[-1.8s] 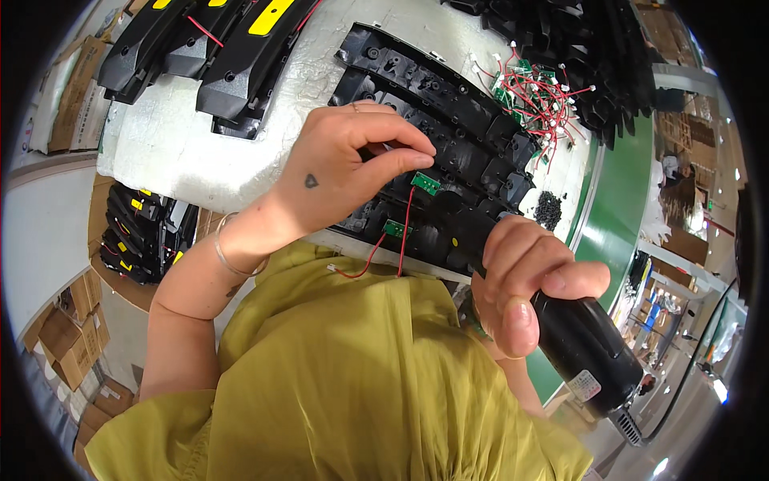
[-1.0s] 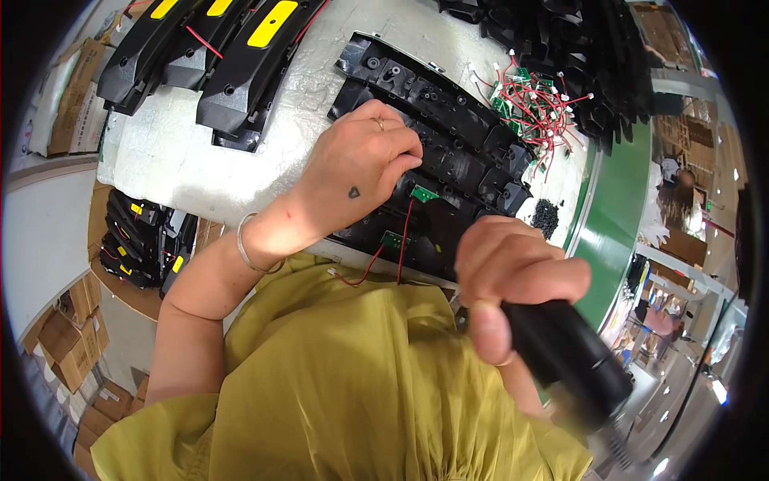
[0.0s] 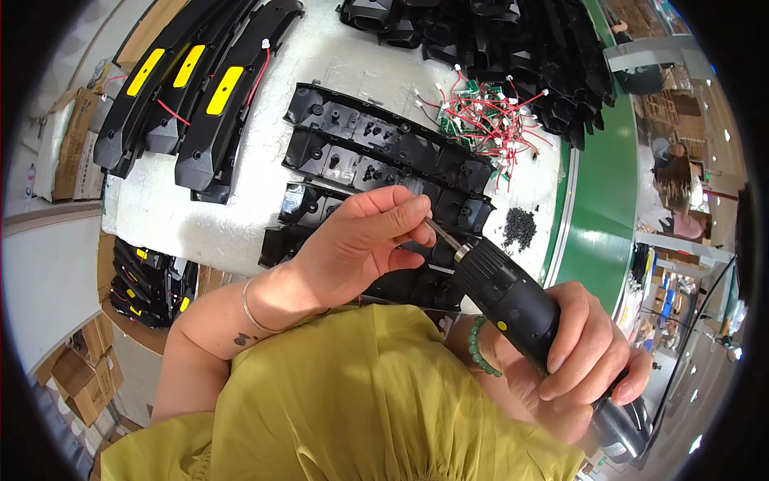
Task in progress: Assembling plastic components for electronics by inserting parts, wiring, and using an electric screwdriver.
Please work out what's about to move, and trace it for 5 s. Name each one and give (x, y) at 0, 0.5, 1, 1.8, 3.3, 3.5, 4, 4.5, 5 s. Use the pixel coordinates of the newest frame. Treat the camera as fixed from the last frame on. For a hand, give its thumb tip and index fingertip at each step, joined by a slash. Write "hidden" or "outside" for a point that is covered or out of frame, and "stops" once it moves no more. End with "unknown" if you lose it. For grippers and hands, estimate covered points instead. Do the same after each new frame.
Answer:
black electric screwdriver: (547, 337) (560, 342) (586, 327) (601, 335) (566, 322) (558, 324) (533, 281) (517, 266) (512, 264)
green circuit board with red wire: hidden hidden hidden hidden (373, 252) (386, 178) (390, 182) stops
left hand: (415, 201)/(424, 214) (452, 188)/(444, 213) (460, 186)/(472, 176) (441, 69)/(453, 73) (358, 243)/(374, 226) (376, 184)/(380, 173) (381, 186)/(374, 179) (385, 186)/(374, 182) (385, 187)/(382, 179)
right hand: (577, 409)/(620, 397) (577, 414)/(619, 397) (590, 397)/(629, 384) (607, 364)/(637, 349) (584, 353)/(624, 325) (564, 344)/(614, 318) (503, 276)/(556, 250) (494, 253)/(539, 211) (487, 246)/(529, 205)

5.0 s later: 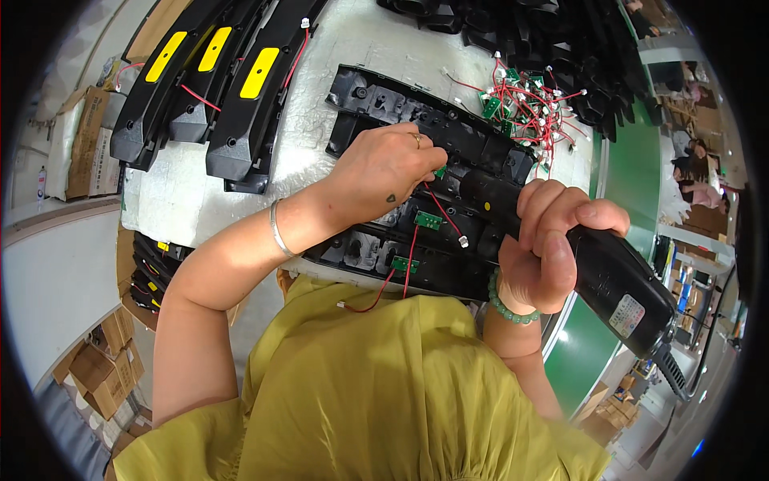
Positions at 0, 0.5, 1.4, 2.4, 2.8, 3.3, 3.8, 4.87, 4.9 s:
black electric screwdriver: (574, 259) (562, 256) (623, 285) (631, 333) (616, 350) (597, 240) (573, 204) (626, 254) (624, 258)
left hand: (430, 174)/(428, 167) (422, 171)/(421, 170) (416, 169)/(423, 159) (535, 242)/(539, 230) (518, 247)/(526, 236) (410, 165)/(419, 146) (420, 165)/(420, 156) (401, 166)/(412, 148) (400, 167)/(412, 149)
right hand: (552, 240)/(592, 202) (498, 219)/(551, 208) (624, 268)/(640, 257) (641, 371)/(670, 351) (616, 400)/(647, 387) (591, 240)/(622, 197) (550, 189)/(586, 158) (637, 239)/(651, 229) (633, 240)/(646, 231)

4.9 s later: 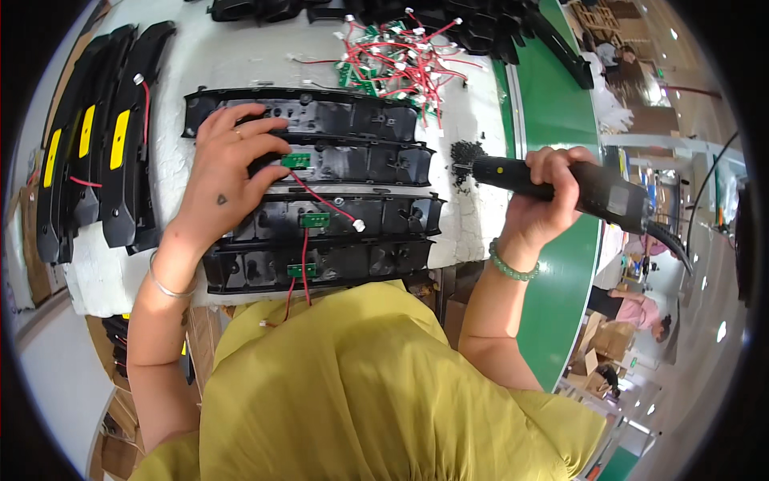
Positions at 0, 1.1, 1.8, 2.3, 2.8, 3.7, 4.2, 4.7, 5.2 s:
black electric screwdriver: (559, 186) (579, 265) (571, 272) (530, 291) (406, 177) (338, 182) (583, 221) (577, 231) (564, 203)
left hand: (277, 170)/(282, 148) (421, 201)/(427, 189) (400, 198)/(404, 189) (349, 203)/(369, 186) (284, 145)/(285, 137) (293, 153)/(291, 147) (278, 164)/(279, 150) (323, 144)/(322, 90) (329, 168)/(335, 105)
right hand: (564, 164)/(578, 149) (622, 297)/(648, 263) (616, 312)/(648, 280) (566, 353)/(618, 316) (379, 183)/(427, 107) (313, 204)/(367, 137) (611, 225)/(631, 181) (583, 213)/(594, 197) (563, 183)/(575, 171)

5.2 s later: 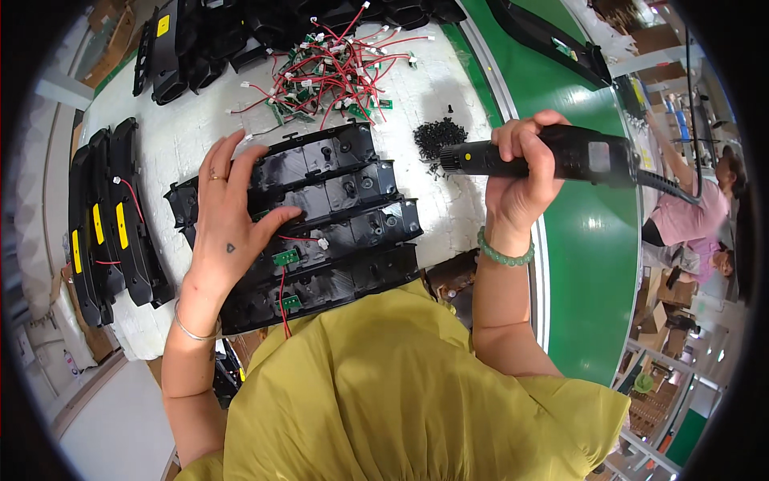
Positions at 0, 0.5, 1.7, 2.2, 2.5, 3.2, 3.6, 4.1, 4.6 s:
black electric screwdriver: (541, 156) (579, 202) (584, 243) (574, 218) (608, 238) (293, 156) (259, 155) (235, 205) (331, 151)
green circuit board with red wire: hidden hidden (351, 16) (253, 7) (248, 64) (252, 178) (258, 178) (257, 179) (247, 179)
left hand: (284, 201)/(260, 148) (419, 168)/(420, 158) (343, 13)/(355, 2) (246, 13)/outside (158, 152)/(154, 121) (248, 186)/(241, 181) (255, 188)/(246, 187) (256, 187)/(246, 187) (243, 187)/(236, 182)
right hand: (529, 132)/(542, 112) (598, 200)/(618, 157) (550, 225)/(564, 196) (536, 205)/(554, 172) (529, 261)/(555, 183) (263, 160)/(290, 74) (234, 170)/(255, 98) (207, 221)/(208, 175) (246, 185)/(265, 91)

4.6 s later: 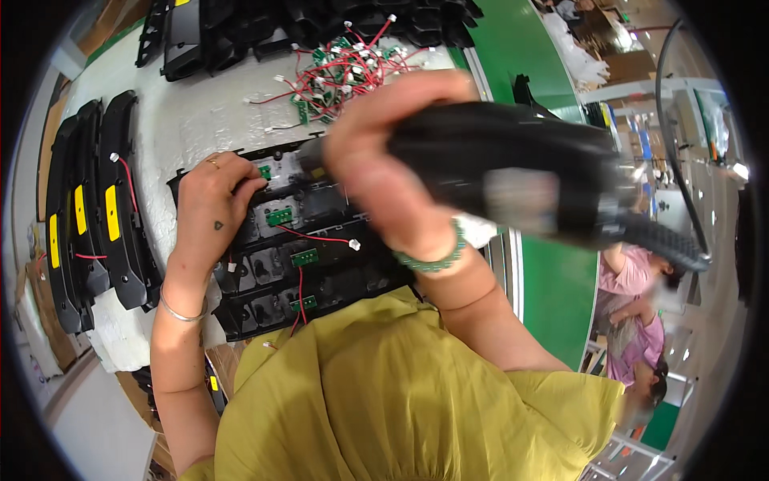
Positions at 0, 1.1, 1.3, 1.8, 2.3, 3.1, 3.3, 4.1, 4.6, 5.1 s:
black electric screwdriver: (463, 162) (579, 236) (583, 252) (575, 269) (436, 194) (286, 138) (258, 154) (543, 169) (555, 194) (584, 250)
left hand: (256, 181)/(250, 175) (434, 197)/(438, 181) (428, 197)/(429, 186) (415, 206)/(416, 192) (250, 179)/(248, 151) (256, 179)/(252, 163) (257, 180)/(254, 163) (236, 182)/(236, 161) (301, 174)/(304, 155) (434, 203)/(433, 188)
right hand: (368, 175)/(391, 91) (602, 245)/(623, 213) (615, 281)/(640, 245) (614, 313)/(643, 283) (448, 207)/(482, 104) (250, 135)/(265, 71) (220, 172)/(238, 108) (535, 147)/(545, 126) (553, 175)/(565, 158) (620, 280)/(644, 247)

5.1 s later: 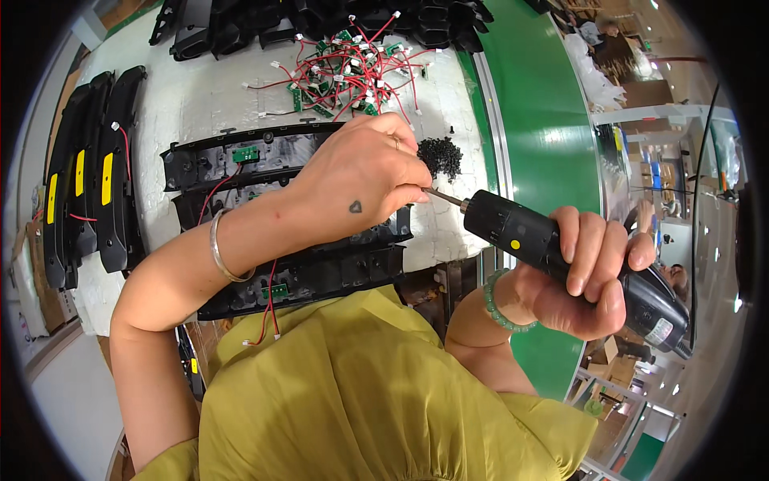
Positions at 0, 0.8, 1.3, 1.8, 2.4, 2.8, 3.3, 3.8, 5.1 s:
black electric screwdriver: (574, 259) (555, 273) (350, 164) (254, 136) (226, 170) (431, 84) (534, 145) (578, 209) (563, 208)
long black plastic housing with yellow label: (306, 284) (306, 284) (306, 284) (306, 284) (306, 284) (306, 284) (315, 300) (279, 159) (278, 150)
left hand: (419, 199)/(419, 183) (376, 205)/(388, 194) (228, 131)/(226, 112) (243, 147)/(238, 143) (246, 149)/(242, 144) (216, 219)/(209, 199) (242, 351)/(245, 317) (212, 163)/(212, 154) (270, 177)/(301, 105)
right hand: (613, 295)/(643, 260) (602, 330)/(646, 292) (363, 177)/(396, 64) (225, 134)/(249, 72) (199, 189)/(201, 141) (417, 59)/(434, 13) (542, 122)/(552, 93) (594, 200)/(601, 179) (573, 198)/(580, 185)

